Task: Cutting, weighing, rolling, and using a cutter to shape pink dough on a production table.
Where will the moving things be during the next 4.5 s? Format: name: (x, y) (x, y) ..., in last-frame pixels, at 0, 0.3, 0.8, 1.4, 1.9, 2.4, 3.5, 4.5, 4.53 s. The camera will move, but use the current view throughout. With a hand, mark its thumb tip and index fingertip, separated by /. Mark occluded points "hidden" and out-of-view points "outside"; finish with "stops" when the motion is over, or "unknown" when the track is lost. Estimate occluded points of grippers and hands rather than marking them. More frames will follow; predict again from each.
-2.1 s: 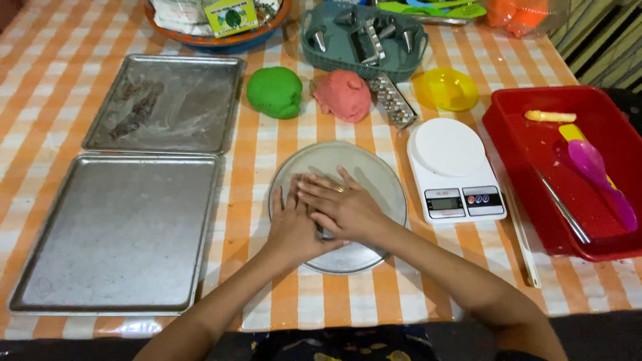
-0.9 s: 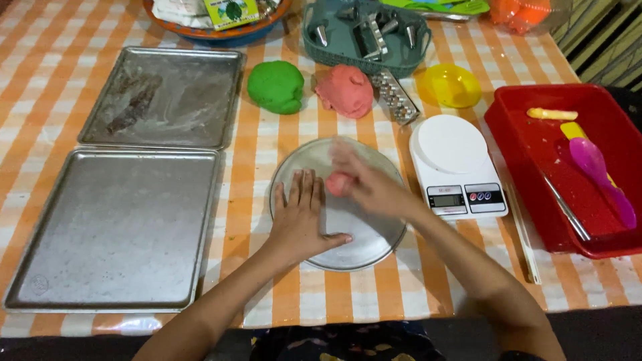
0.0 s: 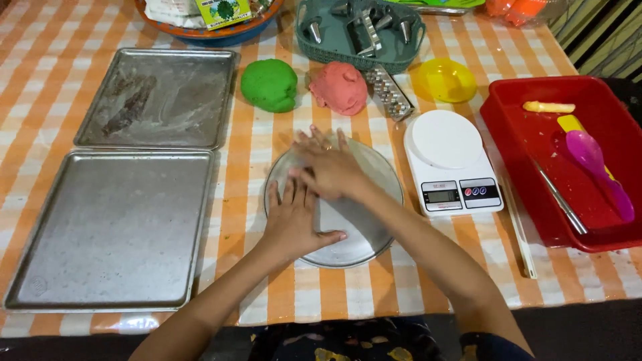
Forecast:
small piece of pink dough: (328, 199) (327, 205) (334, 183) (345, 195) (336, 203) (340, 200) (348, 199) hidden hidden
left hand: (345, 240)/(313, 180) (346, 240)/(313, 180) (347, 240)/(314, 180) (325, 156)/(338, 178) (311, 157)/(312, 143) (351, 210)/(362, 162) (330, 162)/(351, 152) (297, 149)/(336, 141) (305, 149)/(339, 142)
right hand: (294, 174)/(290, 146) (320, 211)/(322, 201) (322, 162)/(340, 186) (358, 151)/(344, 191) (343, 153)/(326, 182) (344, 145)/(321, 127) (352, 147)/(338, 117) (322, 187)/(311, 166) (324, 182)/(313, 158)

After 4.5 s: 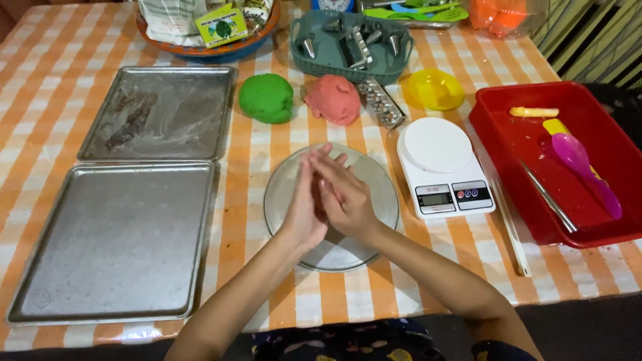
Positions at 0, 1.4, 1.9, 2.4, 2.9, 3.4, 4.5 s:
small piece of pink dough: hidden (330, 184) (327, 199) (310, 201) (327, 175) hidden (336, 196)
left hand: (300, 154)/(332, 146) (333, 181)/(330, 145) (362, 198)/(347, 175) (274, 158)/(303, 133) (289, 145)/(281, 132) (280, 138)/(289, 124) (337, 203)/(331, 166)
right hand: (319, 184)/(307, 162) (335, 149)/(321, 140) (346, 149)/(324, 133) (313, 193)/(297, 164) (321, 157)/(321, 178) (296, 195)/(290, 166) (489, 104)/(470, 95)

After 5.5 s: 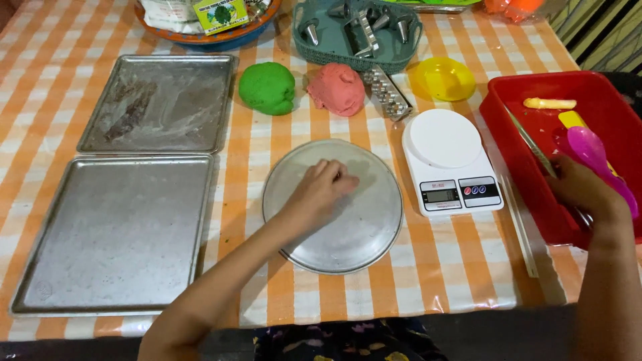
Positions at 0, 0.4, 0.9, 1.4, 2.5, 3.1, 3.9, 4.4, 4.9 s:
small piece of pink dough: (343, 187) (341, 191) (335, 204) stops
steel rolling pin: (547, 165) (543, 153) (564, 106) (345, 181) (343, 192) (342, 181) (344, 205) (343, 208) (347, 223)
left hand: (330, 195)/(352, 188) (368, 195)/(357, 167) (310, 144)/(306, 112) (310, 188)/(303, 180) (326, 204)/(312, 174) (329, 178)/(310, 152) (326, 260)/(311, 205) (329, 211)/(315, 176) (317, 233)/(318, 198)
right hand: (540, 175)/(539, 178) (548, 172)/(540, 166) (554, 152)/(565, 132) (369, 193)/(371, 177) (358, 196)/(365, 178) (351, 181)/(355, 161) (356, 251)/(364, 199) (358, 200)/(353, 179) (362, 233)/(362, 202)

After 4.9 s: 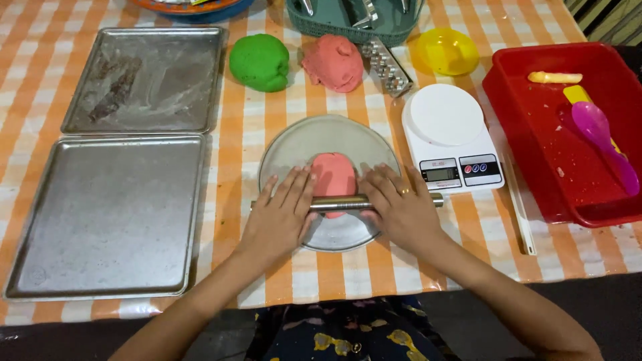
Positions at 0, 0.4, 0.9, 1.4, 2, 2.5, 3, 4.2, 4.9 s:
steel rolling pin: (346, 203) (343, 198) (341, 168) (340, 149) (343, 181) (342, 182) (338, 147) (337, 147) (342, 179)
left hand: (315, 213)/(315, 177) (309, 190)/(301, 161) (302, 147)/(303, 113) (279, 89)/(285, 67) (312, 172)/(304, 148) (317, 173)/(303, 149) (296, 115)/(292, 90) (303, 116)/(298, 90) (314, 183)/(304, 155)
right hand: (361, 212)/(361, 180) (364, 186)/(372, 145) (360, 141)/(363, 105) (370, 84)/(378, 60) (358, 168)/(361, 138) (359, 162)/(367, 122) (351, 117)/(358, 78) (361, 111)/(372, 88) (365, 190)/(362, 157)

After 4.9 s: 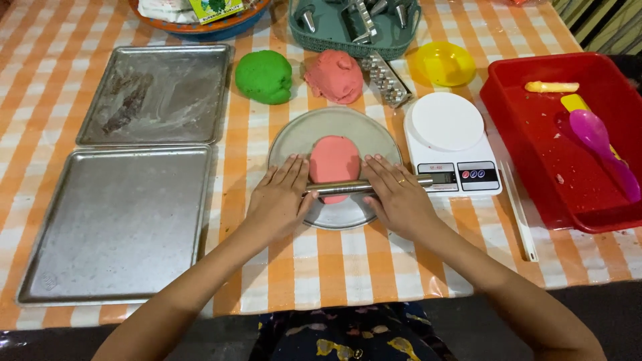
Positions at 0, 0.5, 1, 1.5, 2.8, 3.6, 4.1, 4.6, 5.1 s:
steel rolling pin: (342, 188) (336, 155) (333, 137) (336, 148) (342, 194) (343, 225) (344, 225) stops
left hand: (315, 191)/(305, 164) (305, 127)/(298, 104) (280, 63)/(276, 49) (308, 103)/(308, 84) (323, 203)/(314, 171) (339, 142)/(336, 141) (341, 151)/(341, 142) (341, 148)/(346, 145) (343, 150)/(350, 146)
right hand: (364, 198)/(361, 166) (352, 130)/(353, 101) (364, 71)/(372, 49) (354, 108)/(359, 90) (375, 206)/(369, 176) (386, 211)/(369, 204) stops

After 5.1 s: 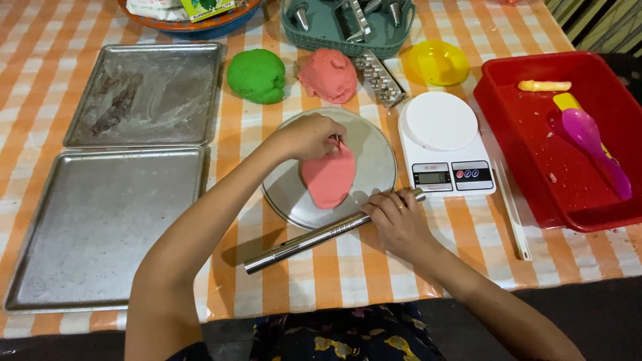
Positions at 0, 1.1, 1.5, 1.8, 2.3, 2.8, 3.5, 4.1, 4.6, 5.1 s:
small piece of pink dough: (329, 173) (330, 148) (328, 149) stops
steel rolling pin: (336, 230) (336, 225) (335, 225) (340, 218) (337, 135) (334, 132) (333, 151) (333, 155) (336, 174) (334, 163)
left hand: (334, 149)/(341, 145) (335, 173)/(335, 173) (329, 181)/(334, 179) (317, 179)/(324, 174) (309, 129)/(299, 113) (312, 105)/(306, 94) (307, 156)/(293, 128) (306, 134)/(304, 117) (309, 178)/(304, 149) (314, 152)/(304, 122)
right hand: (378, 209)/(362, 206) (378, 206)/(361, 203) (376, 208)/(361, 204) (380, 209)/(369, 201) (371, 143)/(361, 126) (348, 99)/(351, 97) (344, 143)/(346, 127) (349, 132)/(346, 113) (350, 182)/(348, 147) (344, 148)/(347, 115)

